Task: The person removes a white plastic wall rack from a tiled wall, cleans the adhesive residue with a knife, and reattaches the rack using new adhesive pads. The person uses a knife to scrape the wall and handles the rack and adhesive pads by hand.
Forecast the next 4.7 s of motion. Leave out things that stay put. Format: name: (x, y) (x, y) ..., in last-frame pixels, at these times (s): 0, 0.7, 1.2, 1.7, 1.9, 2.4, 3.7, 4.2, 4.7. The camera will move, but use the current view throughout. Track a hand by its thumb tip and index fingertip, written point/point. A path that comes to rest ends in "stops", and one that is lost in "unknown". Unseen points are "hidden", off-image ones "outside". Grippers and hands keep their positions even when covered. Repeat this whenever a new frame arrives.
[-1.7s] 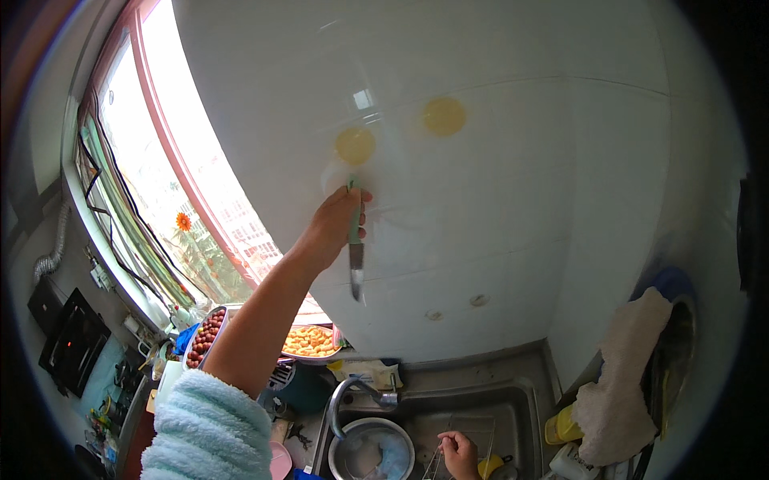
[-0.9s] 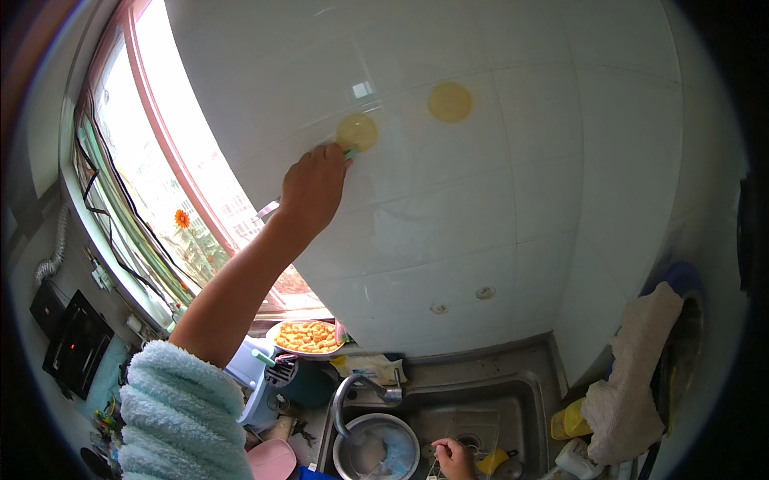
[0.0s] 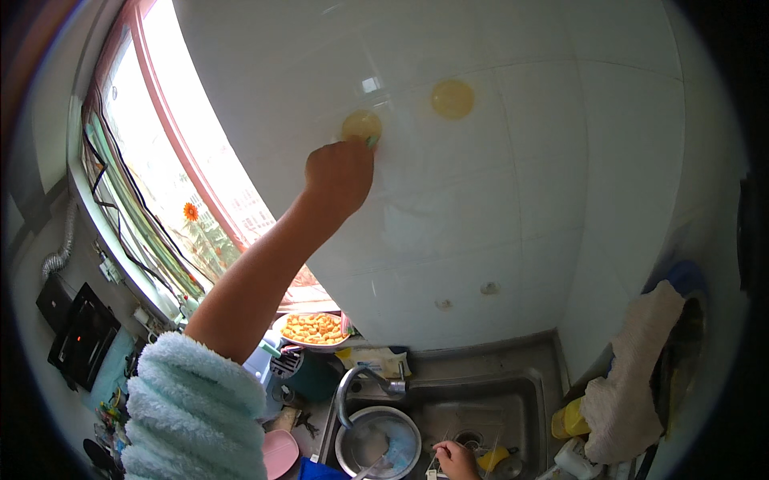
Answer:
knife with mint-green handle: (368, 143) (399, 329) (428, 209) (387, 109) (388, 109) (423, 97) (451, 152) (427, 145) (393, 113)
left hand: (367, 155)/(350, 165) (401, 333)/(398, 328) (331, 188)/(310, 158) (326, 163)/(297, 130) stops
right hand: (436, 450)/(434, 448) (402, 368)/(415, 337) (421, 224)/(424, 208) (403, 98)/(395, 98) (409, 97)/(400, 97) (449, 107)/(444, 102) (448, 164)/(459, 161) (387, 114)/(413, 121) (384, 122)/(410, 122)

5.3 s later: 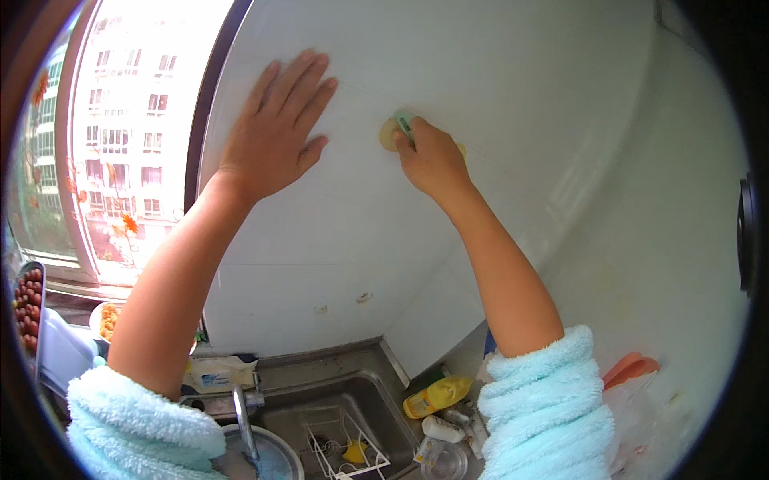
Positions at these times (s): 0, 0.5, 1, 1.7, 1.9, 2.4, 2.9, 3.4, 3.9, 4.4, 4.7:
knife with mint-green handle: (406, 130) (446, 219) (438, 172) (466, 190) (490, 186) (453, 150) (533, 189) (485, 171) (485, 172) (459, 172) (431, 163)
left hand: (323, 133)/(330, 79) (300, 128)/(314, 76) (298, 122)/(312, 74) (299, 124)/(314, 76) (301, 127)/(316, 77) (298, 125)/(315, 75) (299, 123)/(315, 76) (302, 124)/(316, 77) (297, 121)/(312, 75) (308, 122)/(322, 73) (307, 123)/(322, 71)
right hand: (400, 134)/(413, 148) (443, 181)/(443, 194) (439, 183)/(444, 189) (452, 191)/(458, 196) (477, 171)/(476, 170) (470, 161)/(458, 148) (498, 170)/(492, 163) (465, 161)/(461, 156) (468, 163)/(462, 158) (469, 190)/(465, 178) (442, 184)/(440, 177)

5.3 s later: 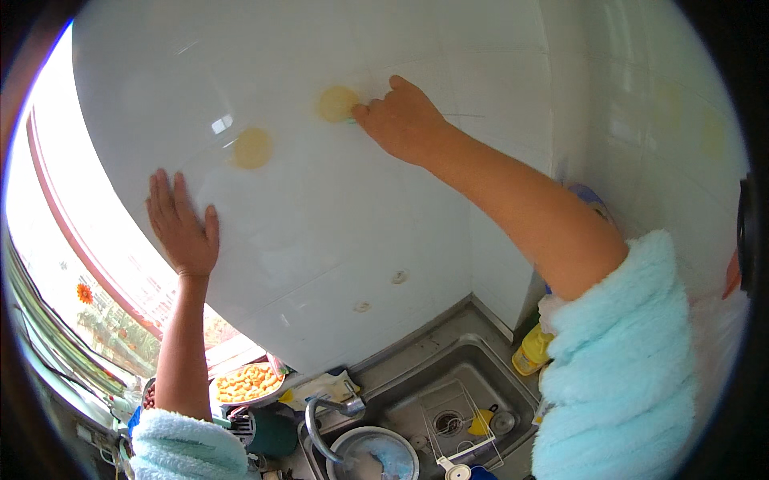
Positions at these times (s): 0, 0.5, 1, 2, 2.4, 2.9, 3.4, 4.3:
knife with mint-green handle: (415, 116) (362, 330) (390, 391) (386, 419) (396, 424) (381, 450) (397, 436) (398, 436)
left hand: (207, 202)/(179, 171) (205, 206)/(176, 176) (238, 176)/(220, 158) (242, 162)/(236, 137) (245, 154)/(237, 130) (246, 158)/(237, 135) (246, 149)/(249, 132) (229, 156)/(216, 158)
right hand: (383, 117)/(379, 117) (356, 336)/(360, 346) (388, 399)/(389, 404) (388, 426)/(383, 422) (395, 431)/(395, 430) (383, 454)/(377, 448) (396, 444)/(397, 441) (398, 446)/(395, 440)

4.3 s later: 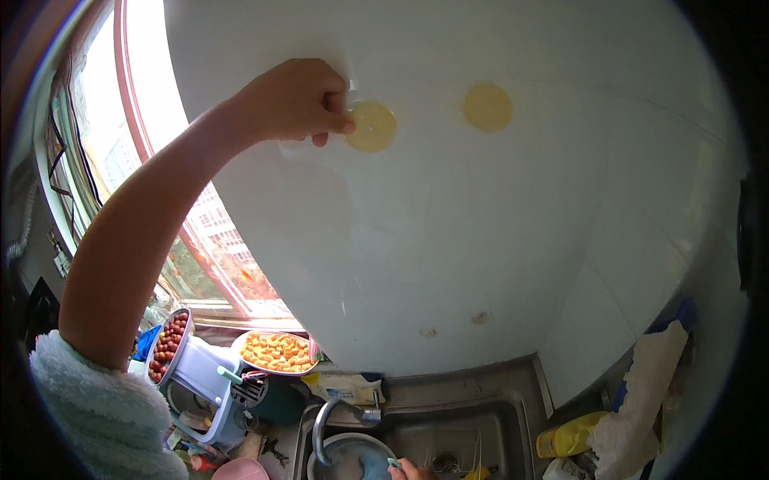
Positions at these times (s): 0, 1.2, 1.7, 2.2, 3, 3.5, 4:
knife with mint-green handle: (394, 463) (393, 468) (393, 467) (404, 463) (399, 468) (380, 472) (381, 469)
left hand: (340, 125)/(323, 123) (365, 109)/(326, 125) (367, 113)/(329, 119) (365, 111)/(335, 110) (351, 135)/(319, 141) (361, 153)/(313, 142) (365, 146)/(337, 120)

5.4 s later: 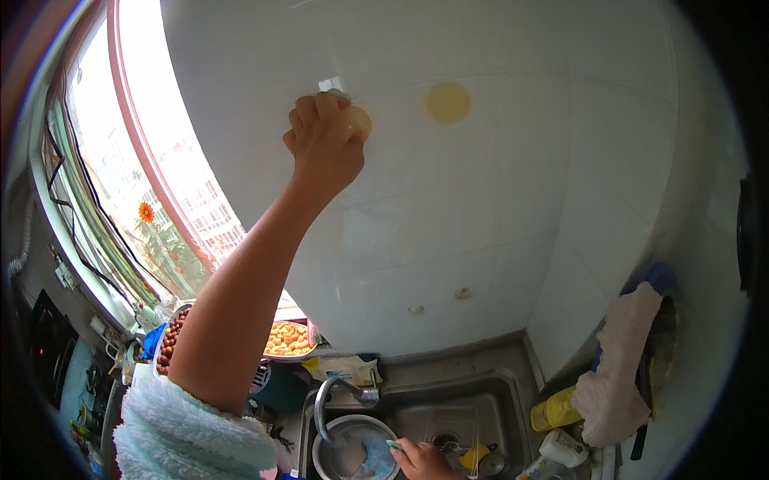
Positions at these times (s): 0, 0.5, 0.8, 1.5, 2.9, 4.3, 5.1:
left hand: (349, 136)/(342, 105) (355, 134)/(347, 104) (356, 133)/(348, 104) (423, 119)/(419, 96) (433, 116)/(426, 91) (428, 89)/(414, 78) (443, 79)/(423, 72)

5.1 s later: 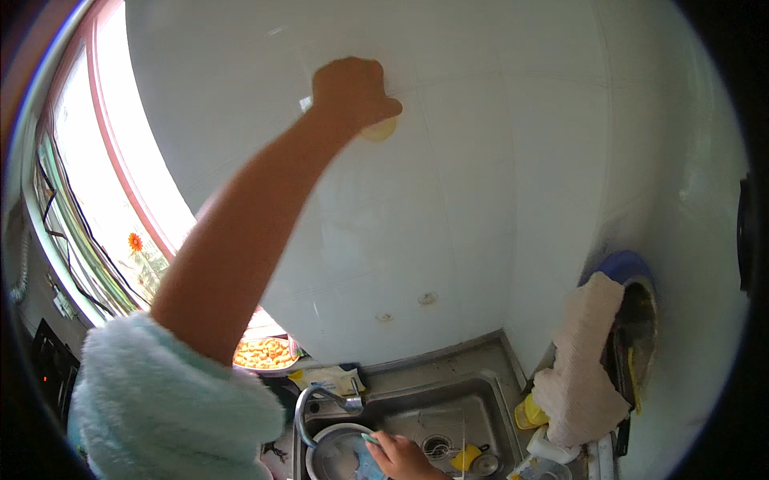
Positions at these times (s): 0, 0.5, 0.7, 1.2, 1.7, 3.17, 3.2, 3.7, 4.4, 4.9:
knife with mint-green handle: (370, 440) (406, 439) (359, 433) outside (212, 377) (222, 380) (222, 380) (222, 380) (222, 380) hidden
small round white plastic cap: hidden outside outside outside outside outside outside outside (437, 461) hidden
left hand: (378, 98)/(359, 95) (228, 344)/(237, 343) (277, 477)/(284, 474) (270, 475)/(263, 467) (218, 374)/(217, 369) outside outside outside outside outside
right hand: (367, 448)/(369, 438) (400, 432)/(401, 423) (383, 428)/(384, 417) outside outside outside outside outside (429, 455)/(427, 453) (407, 442)/(408, 442)

